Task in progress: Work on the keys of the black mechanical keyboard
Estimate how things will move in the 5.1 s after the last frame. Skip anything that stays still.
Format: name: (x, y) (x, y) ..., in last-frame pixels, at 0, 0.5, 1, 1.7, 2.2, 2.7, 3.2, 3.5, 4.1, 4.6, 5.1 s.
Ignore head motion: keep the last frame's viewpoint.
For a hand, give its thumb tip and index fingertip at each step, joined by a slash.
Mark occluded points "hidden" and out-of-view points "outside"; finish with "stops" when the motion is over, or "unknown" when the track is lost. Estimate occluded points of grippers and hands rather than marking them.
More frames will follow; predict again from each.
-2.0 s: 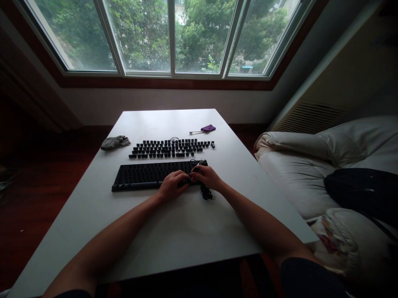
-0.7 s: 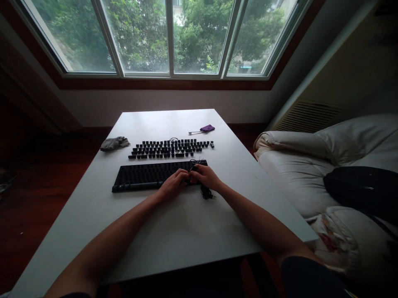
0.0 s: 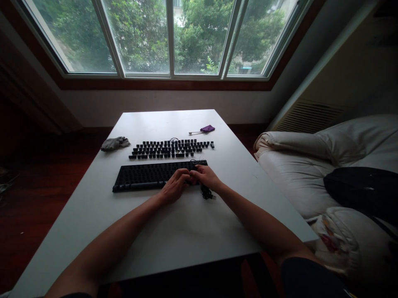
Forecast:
wire keycap puller: (194, 169) (198, 166) (194, 172) (204, 157) (202, 152) (202, 151) (204, 152) (212, 158) (210, 157) (205, 161) (206, 167)
small black keycap: hidden hidden (186, 176) (197, 157) (195, 153) stops
left hand: (186, 183)/(190, 179) (183, 177)/(184, 173) (185, 178)/(183, 177) (189, 185)/(190, 180) (187, 186)/(190, 183) (187, 186)/(190, 183) (187, 185)/(190, 182) (187, 185)/(191, 181) (186, 186)/(197, 182) stops
right hand: (190, 172)/(192, 173) (197, 171)/(196, 170) (189, 178)/(188, 174) (199, 159)/(199, 157) (198, 155)/(198, 152) (198, 155)/(197, 152) (200, 155)/(200, 153) (212, 156)/(206, 160) (206, 161)/(205, 165) (202, 165)/(203, 168) (204, 173)/(201, 172)

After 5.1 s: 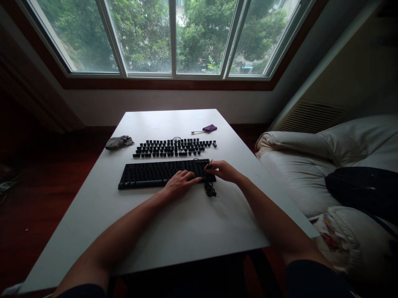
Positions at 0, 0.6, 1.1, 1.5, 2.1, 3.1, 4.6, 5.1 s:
wire keycap puller: (210, 166) (222, 153) (214, 146) (204, 153) (196, 160) (196, 162) (212, 150) (210, 149)
small black keycap: hidden hidden hidden hidden hidden (193, 169) (205, 152) (203, 152)
left hand: (190, 184)/(201, 179) (190, 184)/(201, 179) (191, 183)/(201, 179) (190, 176)/(193, 169) (190, 174)/(190, 170) (188, 176)/(192, 172) (189, 176)/(191, 173) (190, 179)/(193, 177)
right hand: (208, 171)/(205, 170) (217, 158)/(214, 158) (210, 149)/(209, 150) (199, 158)/(198, 157) (191, 166)/(190, 165) (192, 163)/(193, 162) (207, 152)/(208, 153) (204, 152)/(205, 152)

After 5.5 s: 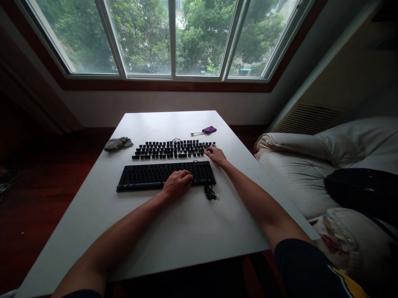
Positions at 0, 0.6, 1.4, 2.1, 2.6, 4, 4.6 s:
wire keycap puller: (211, 150) (213, 170) (215, 177) (215, 176) (223, 169) (216, 153) (215, 166)
long black keycap: hidden hidden (210, 177) (210, 176) (216, 167) (207, 155) (207, 155)
left hand: (191, 182)/(193, 180) (192, 186)/(196, 180) (192, 186)/(197, 180) (192, 187)/(197, 180) (192, 186)/(197, 180) (192, 186)/(196, 180) (161, 162)/(163, 160)
right hand: (205, 152)/(206, 153) (212, 177)/(209, 172) (213, 183)/(210, 176) (213, 183)/(210, 176) (216, 171)/(215, 164) (211, 154)/(211, 151) (212, 169)/(212, 169)

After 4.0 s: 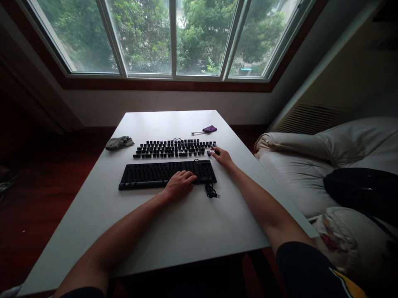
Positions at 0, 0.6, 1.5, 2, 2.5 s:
black mechanical keyboard: (167, 175) (167, 175) (171, 176) (173, 178) (176, 179)
wire keycap puller: (216, 151) (216, 165) (228, 196) (242, 169) (240, 151)
bundled black keyboard cable: (211, 191) (211, 191) (220, 193) (236, 169) (235, 167)
left hand: (193, 185)/(197, 179) (162, 161)/(164, 158) (131, 167)/(132, 165) stops
right hand: (211, 153)/(211, 150) (213, 167)/(212, 167) (226, 201)/(227, 196) (240, 175)/(243, 171) (236, 156)/(228, 156)

